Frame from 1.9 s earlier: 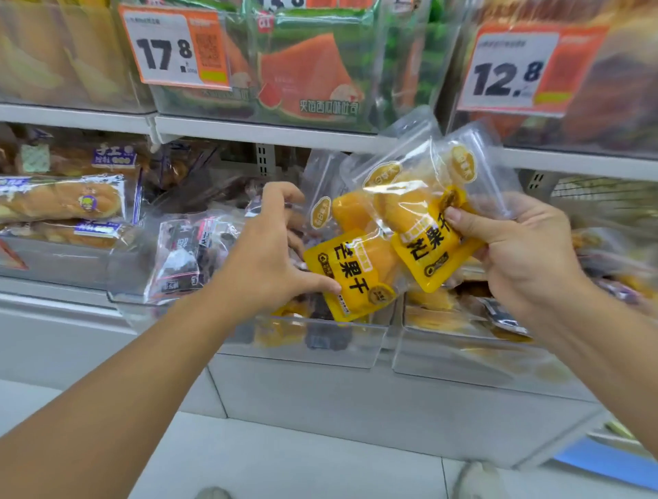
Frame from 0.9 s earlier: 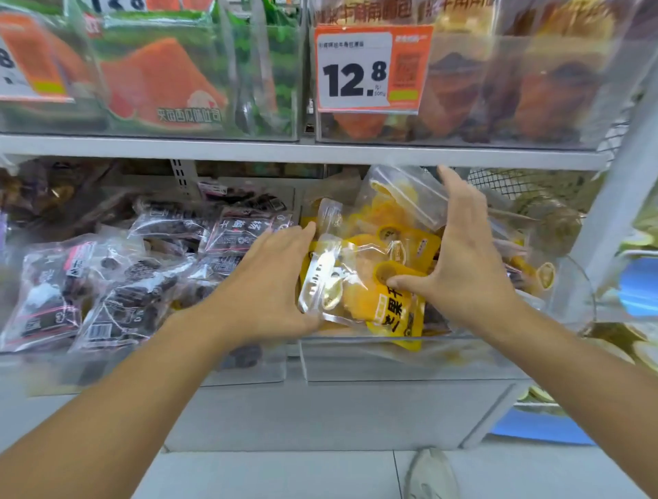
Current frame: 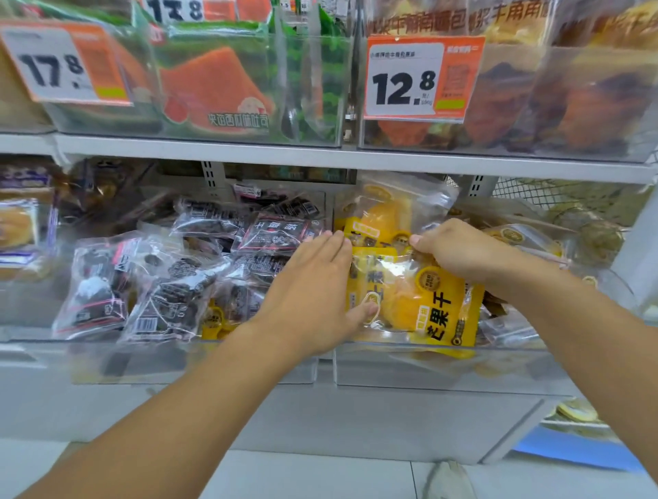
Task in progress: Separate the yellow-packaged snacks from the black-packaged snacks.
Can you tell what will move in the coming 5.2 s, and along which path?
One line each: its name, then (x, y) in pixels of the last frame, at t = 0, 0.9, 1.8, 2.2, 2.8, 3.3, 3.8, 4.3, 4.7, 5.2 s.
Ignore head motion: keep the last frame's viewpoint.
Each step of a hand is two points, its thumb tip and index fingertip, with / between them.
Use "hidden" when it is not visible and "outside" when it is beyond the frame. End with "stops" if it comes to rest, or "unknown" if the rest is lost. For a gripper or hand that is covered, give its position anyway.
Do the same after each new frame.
bunch of yellow dried mango packets: (406, 283) (373, 296) (373, 256) stops
yellow dried mango packet: hidden hidden (296, 308) (360, 223) (396, 307) (400, 300) stops
stack of yellow dried mango packets: hidden hidden hidden hidden hidden hidden hidden (124, 320) (124, 320) (122, 281)
black snack packet with barcode: (175, 296) (175, 296) (175, 296) (175, 296) (175, 296) (175, 296) (162, 293) (176, 287) (149, 302) (146, 304)
left hand: (383, 295)/(352, 222) (338, 285)/(335, 271) (212, 297)/(209, 237) (258, 283)/(257, 243) (260, 284)/(236, 234) (279, 281)/(285, 264) (183, 317)/(169, 264) (196, 318)/(189, 240) (174, 321)/(144, 298) (178, 323)/(132, 303)
right hand: (407, 236)/(415, 262) (349, 266)/(352, 251) (306, 284)/(299, 289) (395, 188)/(402, 194) (396, 300)/(399, 296) (396, 286)/(420, 234) (204, 318)/(212, 316) (220, 311)/(229, 272) (211, 291)/(235, 274) (217, 235)/(221, 246)

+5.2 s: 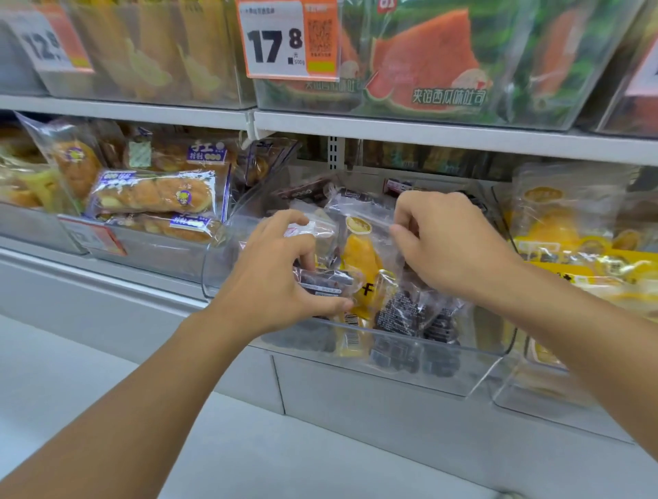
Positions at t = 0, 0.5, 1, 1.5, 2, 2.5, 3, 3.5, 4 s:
stack of yellow dried mango packets: (362, 262) (348, 265) (335, 264) (339, 265) (327, 241) (344, 221) (391, 231) outside (652, 285)
black snack packet with barcode: (327, 283) (319, 285) (317, 290) stops
left hand: (352, 307)/(309, 280) (330, 307)/(318, 283) (330, 309)/(330, 266) (323, 307)/(331, 270) (329, 309)/(326, 269) (348, 272)/(279, 192) (384, 264)/(366, 212) outside (625, 298)/outside
right hand: (393, 221)/(399, 234) (309, 241)/(317, 209) (309, 239)/(336, 230) (281, 234)/(299, 224) (353, 208)/(351, 215) (418, 199)/(411, 204) (470, 217)/(451, 206) outside outside

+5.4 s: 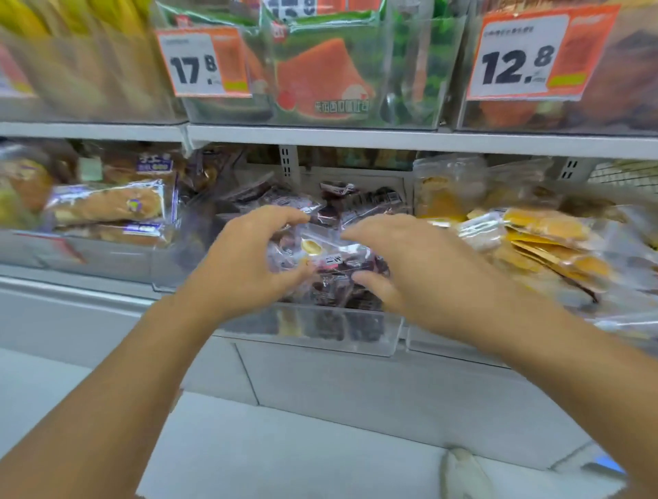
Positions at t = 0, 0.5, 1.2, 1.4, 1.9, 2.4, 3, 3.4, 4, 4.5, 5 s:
yellow dried mango packet: (314, 250) (314, 250) (197, 209) (196, 221) (259, 220) (470, 190) (506, 217) (452, 291) (428, 276) (433, 295) (444, 294)
dried mango packet with barcode: hidden (258, 229) (258, 229) (251, 231) (307, 178) (519, 106) (533, 133) (457, 223) (450, 223) (440, 241) (433, 252)
left hand: (319, 271)/(310, 220) (285, 290)/(267, 277) (180, 213)/(163, 213) (181, 223)/(146, 196) (203, 183)/(195, 187) (504, 160)/(488, 127) (435, 233)/(429, 233) (413, 230)/(420, 180) (461, 299)/(440, 178) (430, 283)/(437, 222) (429, 286)/(426, 242)
right hand: (349, 274)/(342, 240) (307, 244)/(326, 249) (221, 207)/(246, 219) (259, 205)/(252, 214) (349, 156)/(345, 170) (529, 181)/(528, 145) (558, 190)/(581, 182) (483, 257)/(531, 252) (452, 250)/(498, 270) (427, 265)/(461, 233) (433, 260)/(450, 262)

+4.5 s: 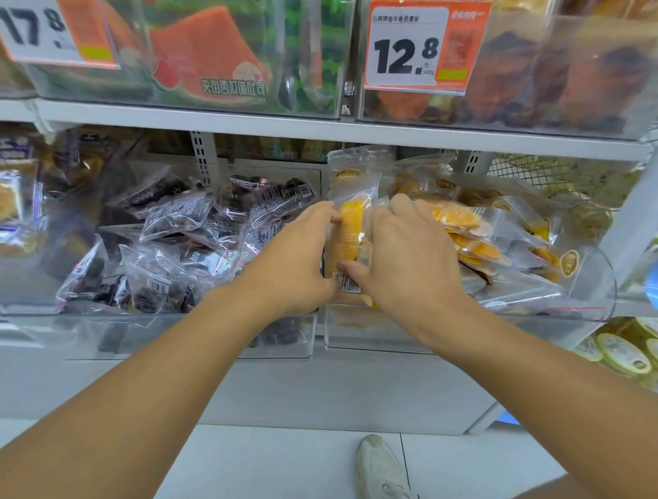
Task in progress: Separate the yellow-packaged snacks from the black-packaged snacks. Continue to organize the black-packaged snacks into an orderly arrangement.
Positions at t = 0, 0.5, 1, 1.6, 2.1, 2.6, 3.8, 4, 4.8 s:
dried mango packet with barcode: (352, 235) (344, 245) (331, 227) (331, 227) (331, 227) (331, 227) hidden hidden hidden
clear plastic bin of black snacks: (180, 283) (180, 283) (180, 283) (198, 263) (196, 284) (202, 298) stops
left hand: (342, 278)/(347, 216) (340, 281)/(337, 236) (190, 283)/(196, 272) (164, 337)/(133, 320) (150, 353)/(131, 345) (96, 308)/(118, 270) (110, 288)/(118, 259) (108, 244)/(101, 267) (103, 249)/(112, 253)
right hand: (337, 260)/(369, 226) (343, 255)/(359, 255) (228, 297)/(249, 282) (181, 321)/(177, 305) (162, 342)/(184, 326) (110, 288)/(128, 229) (130, 260)/(116, 253) (149, 194)/(136, 164) (153, 202)/(158, 191)

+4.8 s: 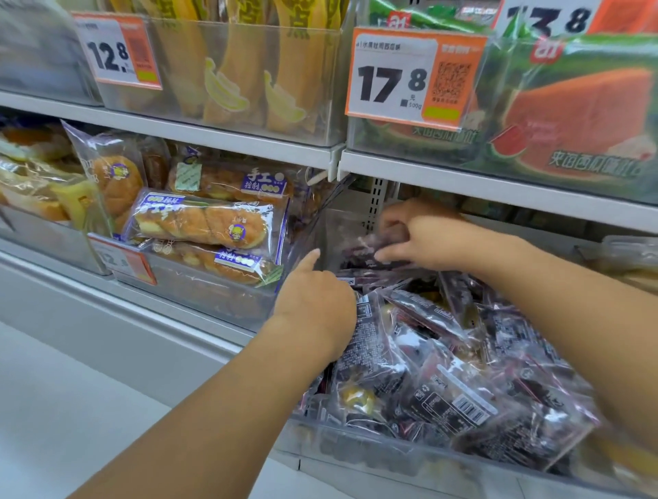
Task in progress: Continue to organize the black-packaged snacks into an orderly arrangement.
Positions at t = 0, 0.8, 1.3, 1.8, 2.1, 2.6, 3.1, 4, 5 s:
black snack packet with pink trim: (372, 249) (341, 255) (344, 257) (349, 249) stops
black snack packet with white print: (365, 340) (362, 349) (371, 346) (377, 356) (381, 355) (378, 352) (375, 355) (374, 355) (405, 359)
left hand: (335, 300)/(330, 301) (358, 291)/(342, 315) (354, 319)/(345, 300) (356, 338)/(344, 335) (360, 342)/(340, 329) (368, 309)/(331, 267) (363, 324)/(345, 278) (397, 376)/(351, 315) (400, 407)/(371, 312)
right hand: (379, 255)/(383, 242) (334, 256)/(330, 255) (333, 264)/(359, 262) (370, 246)/(386, 248) (362, 266)/(376, 265) (324, 262)/(355, 266) (322, 251)/(347, 268) (350, 249)/(386, 271) (429, 319)/(439, 316)

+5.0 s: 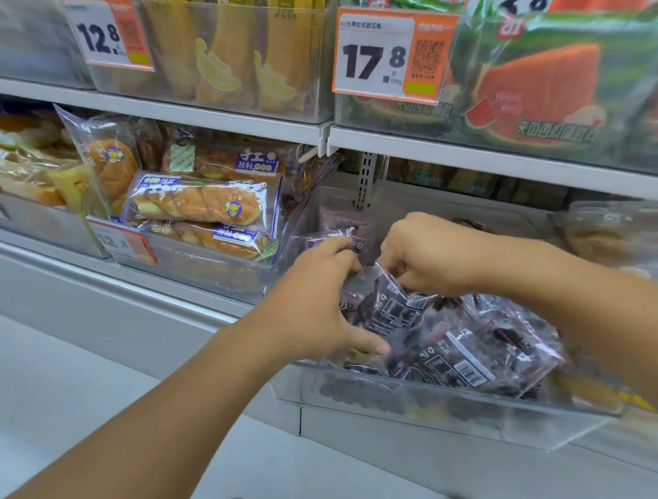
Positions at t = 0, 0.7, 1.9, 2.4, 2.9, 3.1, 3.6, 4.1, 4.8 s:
black snack packet with white print: (391, 307) (397, 320) (389, 306) (384, 329) (384, 329) (384, 329) hidden hidden hidden
dried mango packet with barcode: hidden hidden hidden (386, 295) (361, 250) (364, 227) (423, 265) (512, 341) (590, 385)
pair of yellow dried mango packets: hidden hidden (407, 280) (406, 269) (447, 210) (523, 188) (571, 196) (471, 257) (556, 314)
left hand: (389, 354)/(361, 276) (402, 342)/(372, 319) (413, 325)/(379, 304) (370, 288)/(378, 294) (325, 214)/(331, 226) (320, 187)/(326, 200) (368, 217)/(383, 226) (377, 204)/(498, 261) (578, 306)/(600, 293)
right hand: (413, 279)/(422, 275) (396, 302)/(365, 279) (375, 277)/(414, 273) (412, 255)/(431, 257) (483, 188)/(472, 194) (608, 144)/(590, 150) (623, 178)/(608, 178) (536, 229)/(516, 224) (545, 238)/(565, 207)

